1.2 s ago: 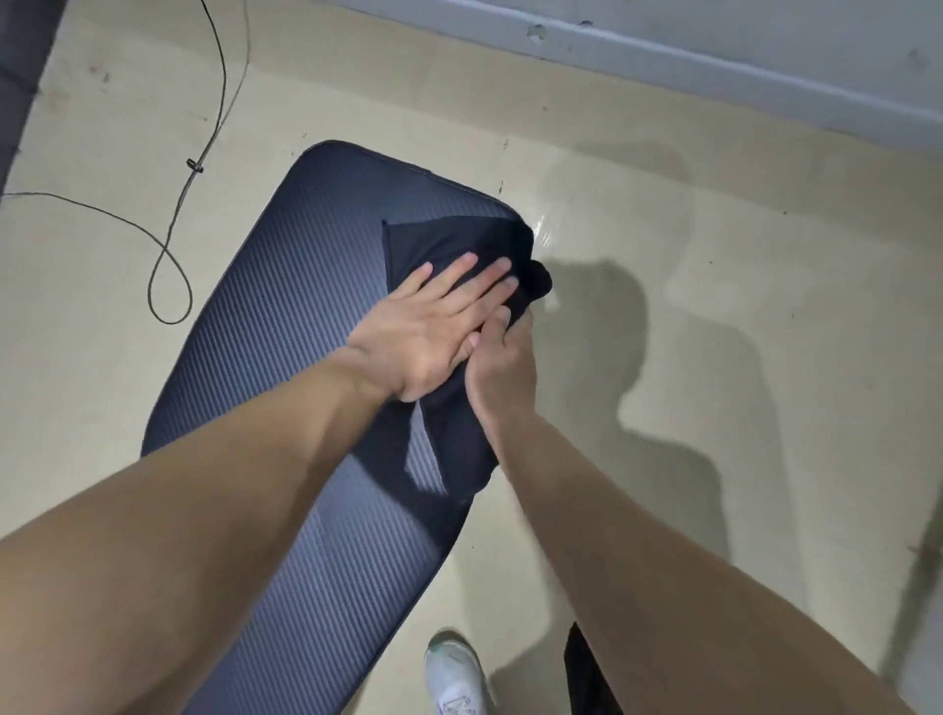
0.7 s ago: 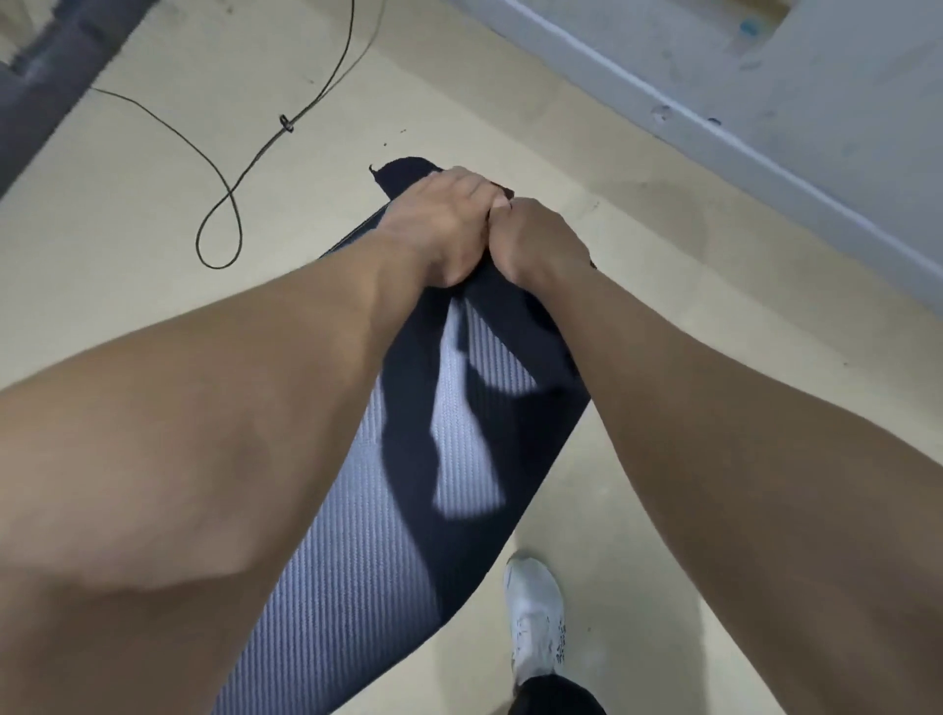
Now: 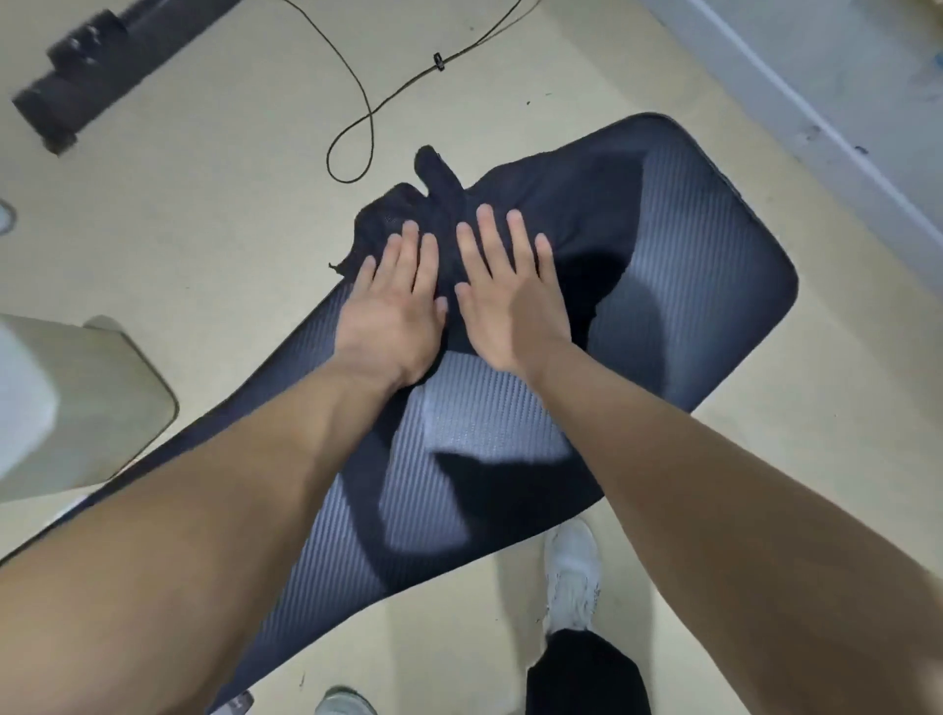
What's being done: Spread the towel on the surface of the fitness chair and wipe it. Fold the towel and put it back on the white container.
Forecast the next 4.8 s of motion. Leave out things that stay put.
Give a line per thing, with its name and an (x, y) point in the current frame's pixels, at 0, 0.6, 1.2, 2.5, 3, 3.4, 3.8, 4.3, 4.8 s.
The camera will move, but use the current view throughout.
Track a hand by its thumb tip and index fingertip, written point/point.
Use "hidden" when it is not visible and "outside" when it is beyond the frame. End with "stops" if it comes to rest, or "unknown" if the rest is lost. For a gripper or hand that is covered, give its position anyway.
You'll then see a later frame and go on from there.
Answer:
black towel: (494, 243) (136, 649) (113, 688) outside outside outside outside outside outside
left hand: (437, 297)/(419, 239) outside (23, 679)/(39, 641) outside outside outside outside outside outside
right hand: (467, 286)/(473, 227) outside/(92, 713) (141, 606)/(149, 591) outside (82, 699)/outside outside (85, 683)/(107, 683) (57, 649)/(81, 630) (79, 703)/(85, 663)

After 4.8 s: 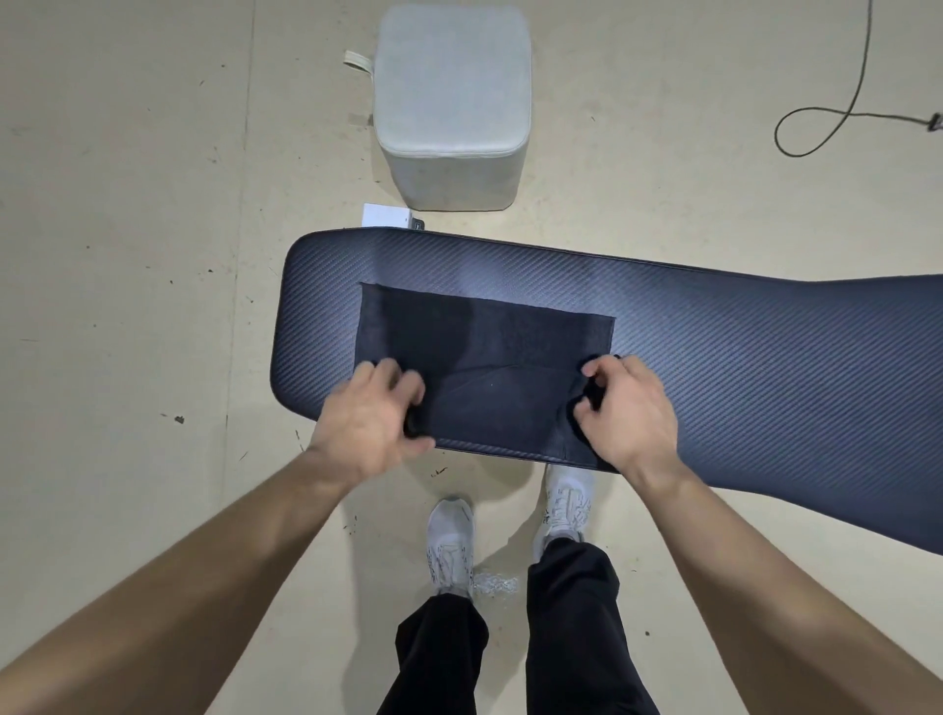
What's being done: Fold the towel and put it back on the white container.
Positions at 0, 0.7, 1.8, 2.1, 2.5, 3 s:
black towel: (486, 372) (479, 363) (395, 79) (404, 114) (422, 2) (458, 36)
left hand: (432, 437)/(412, 401) (372, 321)/(370, 323) (377, 134)/(390, 105) (354, 147)/(387, 91) (398, 20)/outside (410, 107)/(415, 76)
right hand: (583, 399)/(586, 374) (601, 331)/(593, 317) (388, 185)/(401, 80) (405, 40)/outside outside (499, 90)/(488, 66)

